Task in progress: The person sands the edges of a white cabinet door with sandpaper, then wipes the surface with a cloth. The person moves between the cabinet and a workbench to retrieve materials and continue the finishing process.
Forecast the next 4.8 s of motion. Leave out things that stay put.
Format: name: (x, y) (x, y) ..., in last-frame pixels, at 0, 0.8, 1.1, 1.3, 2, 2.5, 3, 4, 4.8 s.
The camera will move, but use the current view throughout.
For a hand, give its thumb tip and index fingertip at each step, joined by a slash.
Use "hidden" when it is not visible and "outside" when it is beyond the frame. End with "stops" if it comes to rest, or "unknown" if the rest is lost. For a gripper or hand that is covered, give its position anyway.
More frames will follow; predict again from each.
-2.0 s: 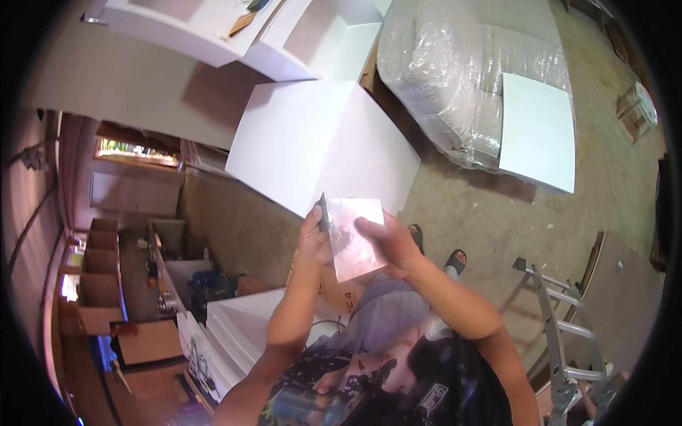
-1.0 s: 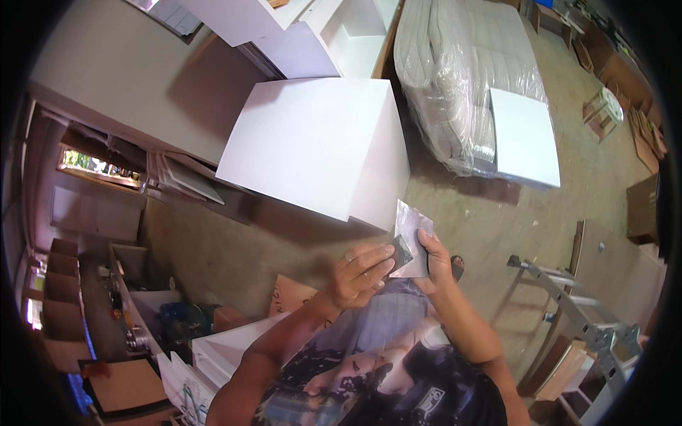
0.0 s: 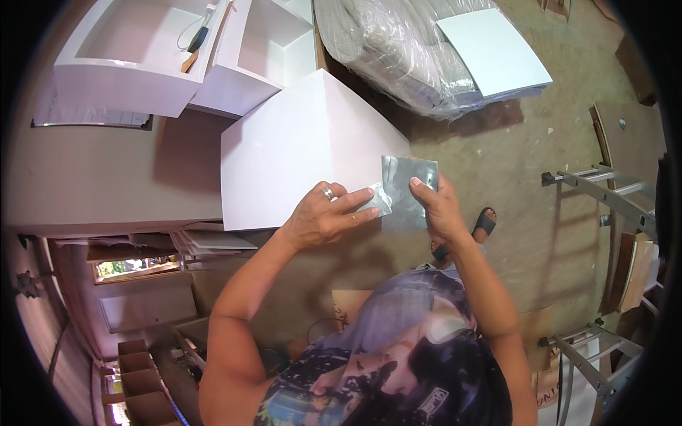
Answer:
narrow metal putty scraper: (373, 201) (322, 171) (323, 178) (327, 181) (329, 210) (330, 217) (393, 203) (327, 195) (382, 179)
wide shiny metal scraper plate: (409, 193) (462, 213) (452, 205) (451, 205) (447, 212) (439, 211) (406, 193) (468, 201) (438, 188)
left hand: (350, 216)/(374, 211) (310, 182)/(327, 172) (313, 191)/(330, 180) (316, 195)/(333, 183) (315, 224)/(336, 212) (317, 233)/(339, 221) (388, 230)/(393, 209) (325, 209)/(334, 191) (378, 181)/(377, 168)
right hand: (413, 180)/(406, 163) (470, 205)/(465, 196) (459, 197)/(454, 188) (457, 199)/(452, 189) (455, 202)/(449, 194) (444, 200)/(437, 194) (412, 182)/(400, 177) (474, 191)/(466, 183) (441, 168)/(424, 163)

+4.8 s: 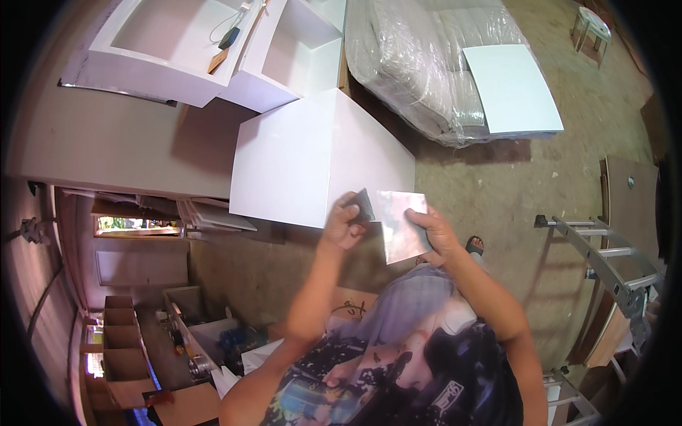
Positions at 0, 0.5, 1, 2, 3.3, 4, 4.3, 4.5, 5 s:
narrow metal putty scraper: (361, 207) (355, 217) (329, 141) (335, 170) (314, 191) (373, 201) (358, 195) (410, 175) (418, 215)
wide shiny metal scraper plate: (404, 225) (423, 201) (466, 232) (458, 248) (432, 209) (400, 194) (446, 155) (461, 145) (434, 188)
left hand: (356, 208)/(359, 196) (353, 221)/(348, 214) (330, 139)/(327, 136) (334, 173)/(337, 161) (296, 190)/(299, 180) (376, 224)/(375, 207) (367, 200)/(362, 185) (407, 179)/(402, 172) (412, 240)/(412, 217)
right hand: (409, 210)/(398, 201) (427, 186)/(418, 181) (475, 225)/(470, 216) (468, 243)/(465, 234) (442, 198)/(433, 188) (410, 174)/(395, 165) (457, 150)/(451, 135) (465, 149)/(468, 122) (438, 176)/(425, 174)

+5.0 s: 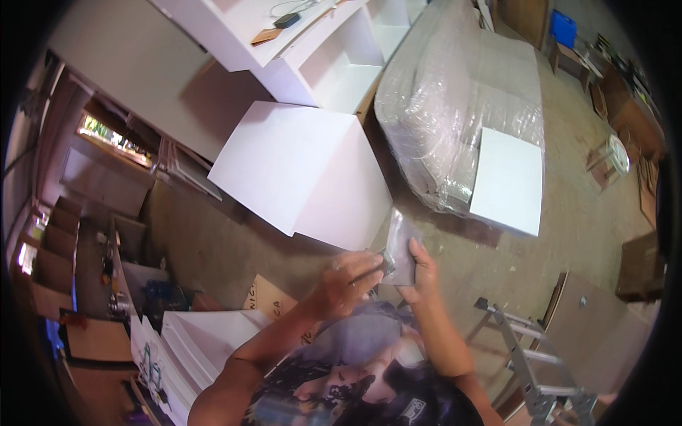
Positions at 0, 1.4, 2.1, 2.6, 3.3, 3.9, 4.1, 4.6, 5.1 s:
narrow metal putty scraper: (382, 266) (175, 197) (188, 158) (206, 141) (241, 117) (252, 107) (252, 107) (250, 111) (245, 107)
wide shiny metal scraper plate: (402, 248) (191, 187) (222, 149) (211, 179) (211, 194) (210, 184) stops
left hand: (368, 284)/(377, 267) (175, 209)/(177, 200) (183, 160)/(189, 154) (203, 139)/(211, 135) (236, 117)/(247, 114) (249, 112)/(253, 105) (250, 112)/(253, 104) (247, 120)/(249, 111) (242, 107)/(249, 105)
right hand: (410, 240)/(400, 233) (189, 181)/(193, 180) (223, 144)/(225, 142) (212, 175)/(214, 172) (212, 192)/(216, 187) (211, 182)/(216, 178) stops

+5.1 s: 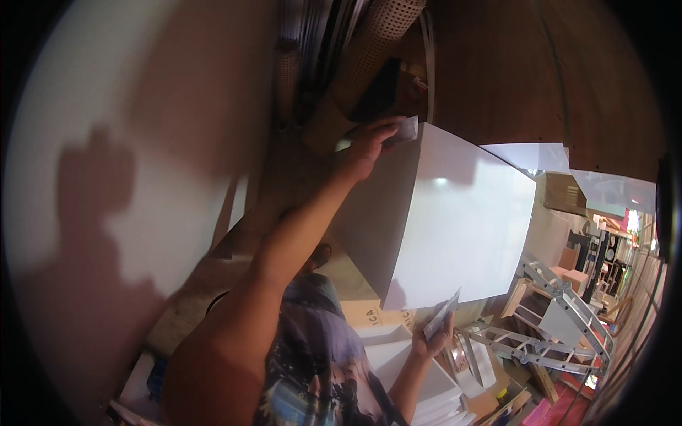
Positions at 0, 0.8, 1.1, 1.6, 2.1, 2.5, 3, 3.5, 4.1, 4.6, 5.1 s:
narrow metal putty scraper: (401, 131) (398, 175) (409, 169) (415, 130) (373, 271) (343, 289) (367, 313) (374, 212) (412, 163) (413, 187) (399, 157)
wide shiny metal scraper plate: (441, 315) (463, 283) (451, 297) (441, 298) (386, 288) (395, 308) (405, 311) (439, 324) (440, 322) stops
left hand: (396, 131)/(406, 124) (401, 187)/(408, 174) (408, 179)/(415, 165) (411, 138)/(418, 125) (372, 264)/(376, 257) (341, 297)/(349, 285) (351, 323)/(368, 323) (368, 216)/(381, 204) (407, 172)/(417, 160) (401, 196)/(419, 193) (399, 163)/(407, 151)
right hand: (454, 312)/(447, 301) (474, 281)/(467, 271) (462, 297)/(457, 285) (454, 294)/(448, 283) (404, 275)/(392, 263) (408, 304)/(403, 288) (417, 311)/(421, 295) (449, 325)/(448, 311) (450, 324)/(450, 310) (449, 321)/(448, 308) (449, 318)/(445, 307)

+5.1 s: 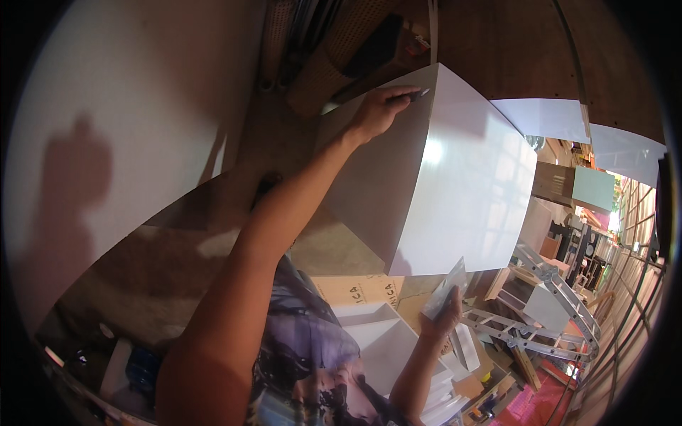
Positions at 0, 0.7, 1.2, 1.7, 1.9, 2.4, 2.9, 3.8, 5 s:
narrow metal putty scraper: (409, 97) (418, 116) (447, 250) (391, 179) (404, 171) (425, 109) (410, 100) (406, 163) (406, 274)
wide shiny metal scraper plate: (444, 290) (442, 288) (440, 237) (466, 266) (456, 275) (462, 266) (444, 261) (416, 308) (446, 292)
left hand: (409, 102)/(418, 92) (417, 120)/(426, 115) (415, 269)/(445, 251) (391, 193)/(405, 182) (402, 180)/(412, 167) (419, 118)/(428, 111) (409, 105)/(414, 95) (399, 174)/(413, 166) (406, 272)/(404, 266)
right hand: (458, 289)/(452, 276) (458, 286)/(449, 272) (449, 242)/(440, 231) (478, 263)/(470, 253) (469, 271)/(460, 262) (476, 264)/(464, 256) (460, 259)/(451, 243) (430, 306)/(426, 296) (447, 304)/(466, 284)

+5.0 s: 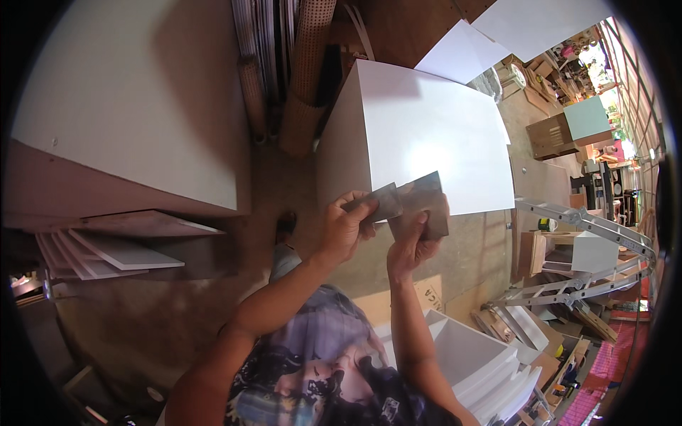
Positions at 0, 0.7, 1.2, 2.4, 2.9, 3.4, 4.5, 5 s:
narrow metal putty scraper: (375, 204) (366, 242) (337, 248) (343, 150) (349, 130) (360, 108) (361, 142) (363, 162)
wide shiny metal scraper plate: (418, 208) (421, 269) (406, 256) (451, 231) (450, 234) (446, 230) (443, 244) (442, 260)
left hand: (373, 201)/(372, 200) (367, 263)/(373, 252) (338, 249)/(336, 245) (337, 151)/(346, 141) (345, 123)/(352, 125) (355, 113)/(358, 118) (360, 143)/(360, 144) (363, 166)/(362, 160)
right hand: (422, 216)/(435, 197) (431, 257)/(415, 253) (415, 246)/(408, 235) (462, 228)/(463, 220) (462, 229)/(458, 222) (460, 225)/(457, 218) (458, 241)/(455, 232) (457, 257)/(455, 246)

